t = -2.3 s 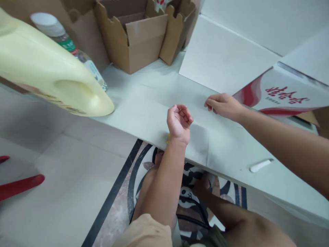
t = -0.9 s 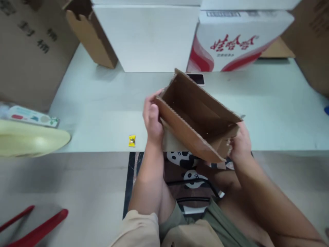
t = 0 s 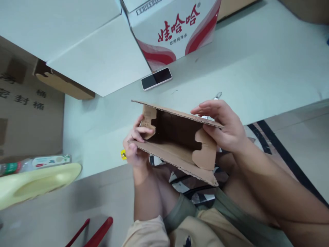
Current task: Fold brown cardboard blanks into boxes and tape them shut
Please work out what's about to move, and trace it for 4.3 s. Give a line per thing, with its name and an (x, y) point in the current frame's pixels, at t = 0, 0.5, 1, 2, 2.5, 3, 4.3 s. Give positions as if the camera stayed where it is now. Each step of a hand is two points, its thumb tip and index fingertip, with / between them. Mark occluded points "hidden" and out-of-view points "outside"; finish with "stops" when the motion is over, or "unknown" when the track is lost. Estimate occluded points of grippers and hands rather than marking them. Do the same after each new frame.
brown cardboard box: (177, 141) (175, 135) (161, 125) (157, 118) (155, 119) (158, 124) (165, 120)
white utility knife: (217, 98) (217, 98) (217, 98) (217, 98) (209, 109) (201, 147) (220, 126)
left hand: (135, 140)/(143, 144) (154, 130)/(146, 115) unknown
right hand: (201, 124)/(197, 108) (207, 119)/(195, 124) (195, 120)/(185, 111) (194, 122)/(187, 121) (199, 123)/(202, 119) (210, 161)/(196, 164) (221, 162)/(212, 144)

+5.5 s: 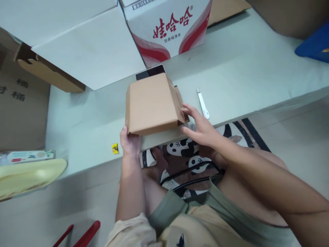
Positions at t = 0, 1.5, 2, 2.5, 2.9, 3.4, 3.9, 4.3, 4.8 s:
brown cardboard box: (154, 104) (164, 126) (165, 124) (160, 110) (174, 112) (182, 111) (185, 127) (186, 132) (178, 122)
right hand: (182, 128)/(180, 104) (210, 114)/(201, 109) (216, 101)/(207, 95) (204, 103)/(195, 99) (196, 109)/(196, 108) (205, 106)/(204, 102) (207, 113)/(201, 108) (202, 119)/(197, 115) (203, 110)/(198, 107)

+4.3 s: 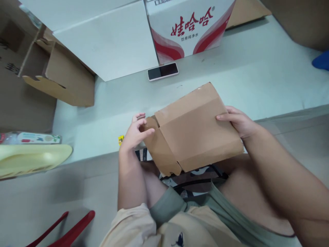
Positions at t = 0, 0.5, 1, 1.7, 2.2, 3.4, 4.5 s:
brown cardboard box: (191, 132) (184, 121) (185, 114) outside (250, 15) stops
brown cardboard box: (61, 77) (61, 77) (61, 77) (61, 77) (61, 77) hidden (148, 112)
white utility knife: (216, 92) (216, 92) (216, 92) (216, 92) (211, 106) hidden (163, 115)
left hand: (155, 130)/(147, 128) (147, 118)/(143, 114) (134, 112)/(140, 116) (136, 114)/(140, 117) (133, 113)/(136, 118) (74, 136)/(81, 140) (108, 120)/(105, 108)
right hand: (214, 119)/(209, 115) (216, 109)/(209, 107) (231, 95)/(215, 98) (297, 31)/(316, 27) (214, 110)/(216, 100) unknown

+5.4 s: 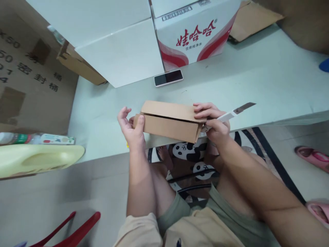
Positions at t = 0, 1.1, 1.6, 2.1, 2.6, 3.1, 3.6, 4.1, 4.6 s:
brown cardboard box: (170, 121) (209, 103) (209, 113) (192, 109) (190, 114) (192, 116) (192, 115) (195, 112) hidden
white utility knife: (229, 116) (237, 123) (224, 121) (243, 105) (231, 111) (243, 136) (222, 136) (230, 113) (230, 100)
left hand: (143, 116)/(129, 108) (164, 117)/(169, 129) (174, 116)/(166, 101) (192, 91)/(192, 89) (192, 90)/(192, 88) (194, 90)/(189, 86) (191, 90)/(188, 89) (175, 75)/(171, 73) unknown
right hand: (205, 123)/(195, 119) (214, 125)/(204, 105) (206, 121)/(199, 115) (225, 98)/(218, 102) (237, 105)/(228, 99) (223, 131)/(219, 129) (208, 129)/(201, 129) (221, 114)/(220, 102) (206, 126)/(202, 117)

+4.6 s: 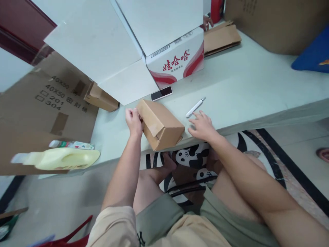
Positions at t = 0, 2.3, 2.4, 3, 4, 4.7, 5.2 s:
brown cardboard box: hidden (163, 134) (163, 134) (169, 121) (249, 15) (228, 49) (228, 49)
white utility knife: (195, 108) (195, 108) (195, 108) (195, 108) (195, 108) (136, 123) (83, 108)
right hand: (188, 129)/(188, 122) (188, 115)/(186, 117) (188, 115)/(187, 116) (190, 108)/(192, 111) (240, 48)/(235, 54) (147, 113)/(146, 111) (93, 105)/(91, 97)

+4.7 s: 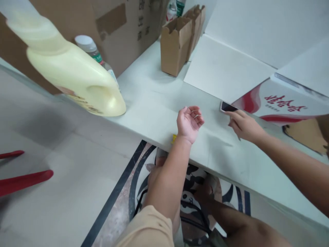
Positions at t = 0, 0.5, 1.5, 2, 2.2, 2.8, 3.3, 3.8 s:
brown cardboard box: (176, 47) (172, 50) (251, 142) (238, 142) (239, 144) (230, 122) (254, 128) (250, 139)
white utility knife: (236, 132) (175, 40) (293, 167) outside outside outside outside outside
left hand: (186, 107)/(195, 109) (171, 104)/(176, 101) (235, 118)/(233, 117) (250, 123)/(238, 110) (244, 124)/(241, 118) (219, 111)/(213, 106) (240, 138)/(227, 146) (275, 160)/(268, 146)
right hand: (229, 122)/(221, 116) (175, 47)/(178, 34) (272, 155)/(277, 145) (289, 167)/(284, 160) (296, 172)/(287, 165) (272, 166)/(285, 151) (296, 171)/(298, 157) (291, 172)/(285, 163)

